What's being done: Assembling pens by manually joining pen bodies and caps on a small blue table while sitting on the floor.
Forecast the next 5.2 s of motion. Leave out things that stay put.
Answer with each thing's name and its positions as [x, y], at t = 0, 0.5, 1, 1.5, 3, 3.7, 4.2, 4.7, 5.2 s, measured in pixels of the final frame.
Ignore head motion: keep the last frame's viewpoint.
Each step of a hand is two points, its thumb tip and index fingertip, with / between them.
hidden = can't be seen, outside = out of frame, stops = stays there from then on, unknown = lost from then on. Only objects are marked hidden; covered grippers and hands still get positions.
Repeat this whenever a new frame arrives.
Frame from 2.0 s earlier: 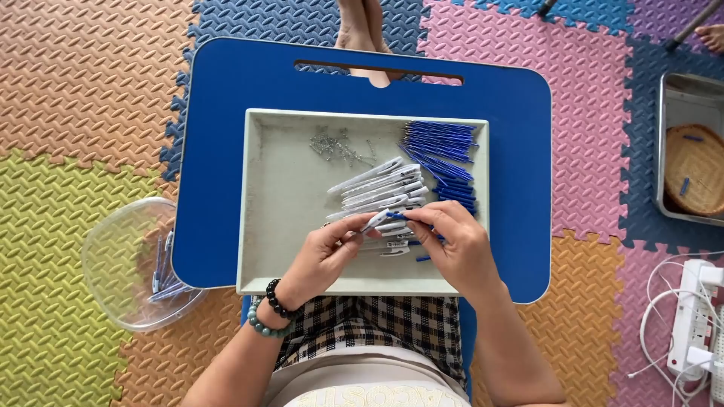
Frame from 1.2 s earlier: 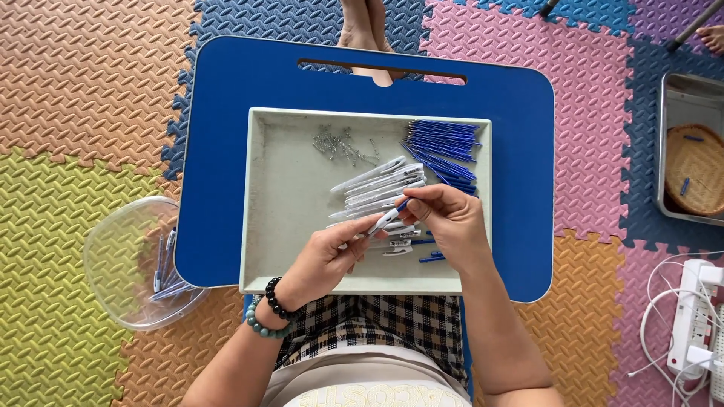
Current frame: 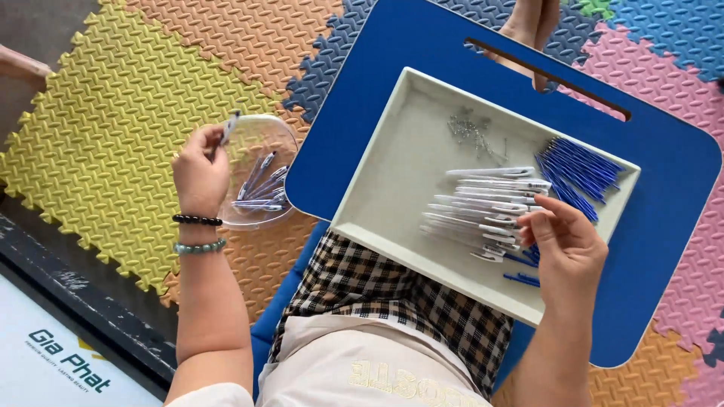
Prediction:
clear plastic container: [251, 172] [251, 172] [251, 172] [250, 180] [276, 52] outside outside outside outside
left hand: [220, 151]/[222, 129] [305, 226]/[308, 232] [343, 211]/[342, 212] [294, 225]/[293, 215] [216, 100]/[229, 86] [577, 199]/[582, 96] [500, 205]/[520, 184] [478, 196]/[495, 180] [473, 195]/[492, 184]
right hand: [535, 217]/[541, 200] [558, 225]/[562, 215] [560, 245]/[558, 236] [555, 260]/[552, 247] [559, 243]/[565, 221] [664, 262]/[688, 281] outside [693, 295]/[709, 291] [716, 250]/outside

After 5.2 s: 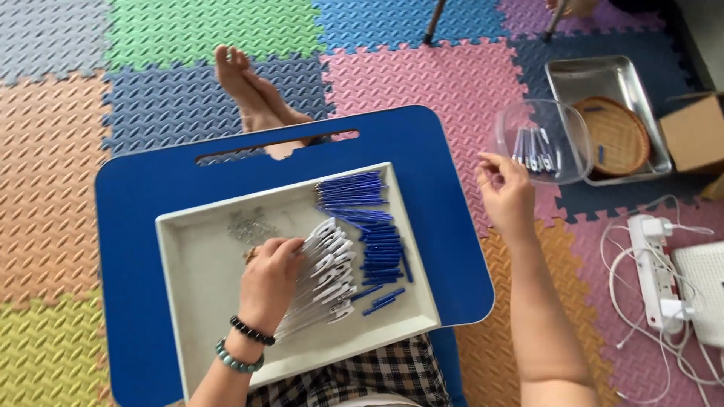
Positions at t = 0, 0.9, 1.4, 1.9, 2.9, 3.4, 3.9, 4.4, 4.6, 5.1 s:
clear pen barrel with white clip: hidden [277, 269] [303, 274] [298, 278] [293, 276] [308, 276] [313, 283] [315, 282] [320, 281] [320, 278]
thin blue ink refill: hidden hidden hidden hidden [332, 252] [343, 256] [344, 263] [350, 259] [349, 260] [342, 257]
left hand: [295, 261]/[301, 242] [283, 280]/[277, 243] [306, 294]/[301, 257] [303, 297]/[294, 257] [287, 285]/[294, 250] [294, 296]/[307, 261] [298, 300]/[313, 264] [299, 298]/[318, 269] [301, 301]/[322, 275] [302, 296]/[319, 267]
right hand: [479, 173]/[481, 155] [282, 247]/[279, 226] [300, 264]/[301, 252] [323, 271]/[312, 248] [363, 247]/[357, 247] [374, 247]/[368, 248] [381, 253]/[370, 247] [386, 240]/[374, 245] [380, 231]/[368, 239] [371, 232]/[362, 238]

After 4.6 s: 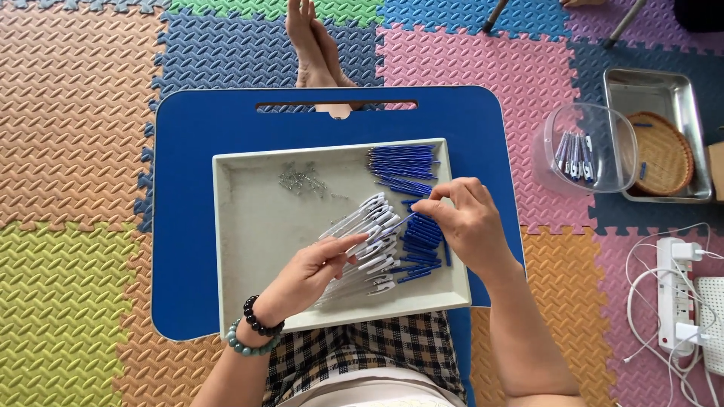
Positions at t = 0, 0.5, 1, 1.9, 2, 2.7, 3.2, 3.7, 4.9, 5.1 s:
clear pen barrel with white clip: [360, 243] [359, 241] [331, 248] [316, 225] [313, 228] [324, 230] [329, 234] [362, 241] [370, 261] [369, 261]
left hand: [339, 258]/[362, 237] [338, 255]/[359, 230] [335, 249]/[340, 205] [298, 216]/[301, 189] [295, 216]/[298, 190] [309, 219]/[315, 194] [315, 221]/[321, 198] [358, 250]/[373, 222] [372, 255]/[386, 227] [372, 255]/[385, 228]
right hand: [428, 203]/[416, 208] [419, 201]/[410, 206] [429, 162]/[429, 140] [405, 193]/[409, 189] [413, 187]/[416, 184] [422, 183]/[423, 171] [429, 226]/[432, 218] [410, 227]/[406, 227] [406, 204]/[404, 200] [404, 202]/[402, 204]

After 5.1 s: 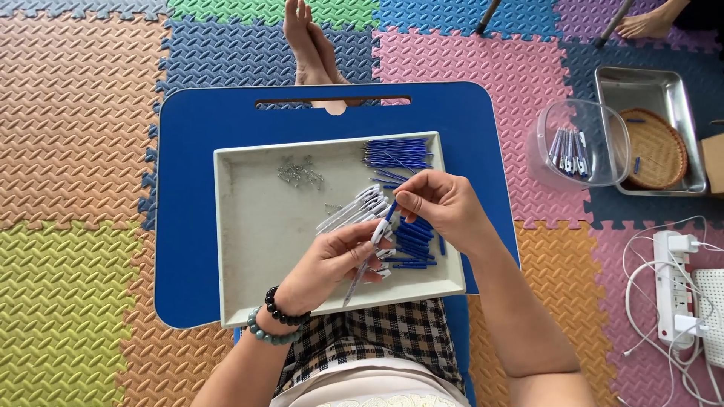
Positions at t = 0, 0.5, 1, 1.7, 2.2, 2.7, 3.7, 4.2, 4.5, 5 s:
clear pen barrel with white clip: [369, 257] [364, 254] [367, 263] [306, 241] [294, 246] stops
large flat steel tray: hidden hidden hidden [629, 32] [646, 50] [457, 51] [327, 63] [344, 50] [334, 44] [375, 81]
left hand: [370, 245]/[383, 220] [368, 243]/[380, 220] [376, 241]/[388, 221] [299, 251]/[308, 232] [317, 224]/[317, 201] [240, 143]/[248, 119] [165, 163]/[187, 126] [187, 168]/[221, 129] [137, 143]/[142, 118] [93, 49]/[146, 32]
right hand: [400, 194]/[399, 196] [392, 209]/[387, 215] [397, 211]/[391, 213] [683, 82]/[670, 68] [678, 121]/[674, 116] [489, 107]/[492, 96] [505, 42]/[467, 26] [584, 70]/[561, 34] [533, 68]/[501, 56] [561, 198]/[547, 185]

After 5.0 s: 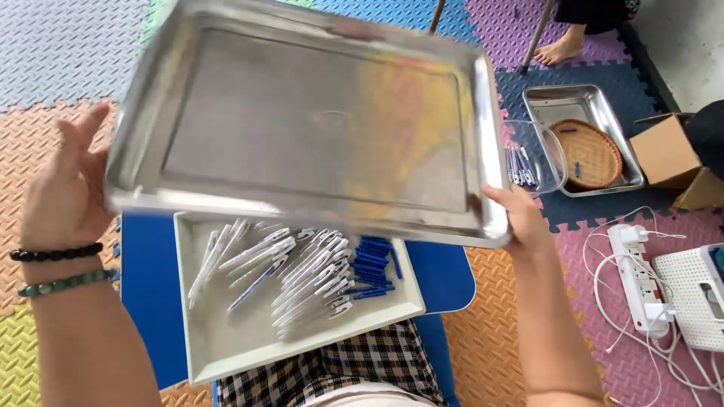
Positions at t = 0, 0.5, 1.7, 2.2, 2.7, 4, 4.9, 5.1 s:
large flat steel tray: [315, 119] [511, 59] hidden hidden hidden hidden hidden hidden
red tray of pen parts: hidden hidden [554, 0] [549, 59] [547, 134] [537, 314] [512, 306] [524, 287]
left hand: [56, 128]/[104, 109] [165, 206]/[149, 196] [236, 218]/[235, 200] [213, 220]/[211, 202] [217, 233]/[214, 220] [444, 311]/[443, 300] [438, 318]/[446, 291] [476, 368]/[480, 357]
right hand: [492, 190]/[481, 181] [550, 138]/[543, 133] [582, 22]/[553, 16] [600, 110]/[576, 101] [604, 198]/[577, 190] [572, 375]/[548, 369] [560, 356]/[532, 364] [551, 342]/[555, 359]

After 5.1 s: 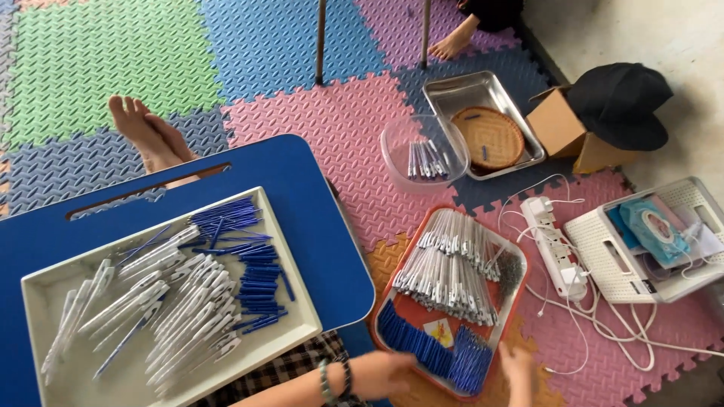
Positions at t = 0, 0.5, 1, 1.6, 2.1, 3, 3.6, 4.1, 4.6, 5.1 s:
clear plastic container: [424, 153] [438, 165] [445, 113] [521, 105] [227, 104] outside outside stops
clear pen barrel with white clip: [127, 339] [127, 339] [127, 339] [127, 339] [127, 339] [127, 339] [136, 336] [391, 209] [427, 218] hidden
left hand: [403, 389]/[411, 374] [194, 368]/[206, 352] [104, 355]/[110, 328] [76, 358]/[76, 326] [20, 305]/[42, 247] outside [145, 355]/[147, 342] [158, 323]/[151, 298] [174, 325]/[171, 309] [176, 339]/[170, 324]
right hand: [500, 340]/[508, 357] [428, 210]/[431, 182] [468, 137]/[465, 132] [534, 134]/[529, 132] [284, 162]/[276, 167] [198, 292]/[195, 288] [188, 298]/[184, 299] [404, 230]/[396, 227] [430, 217]/[424, 223] outside

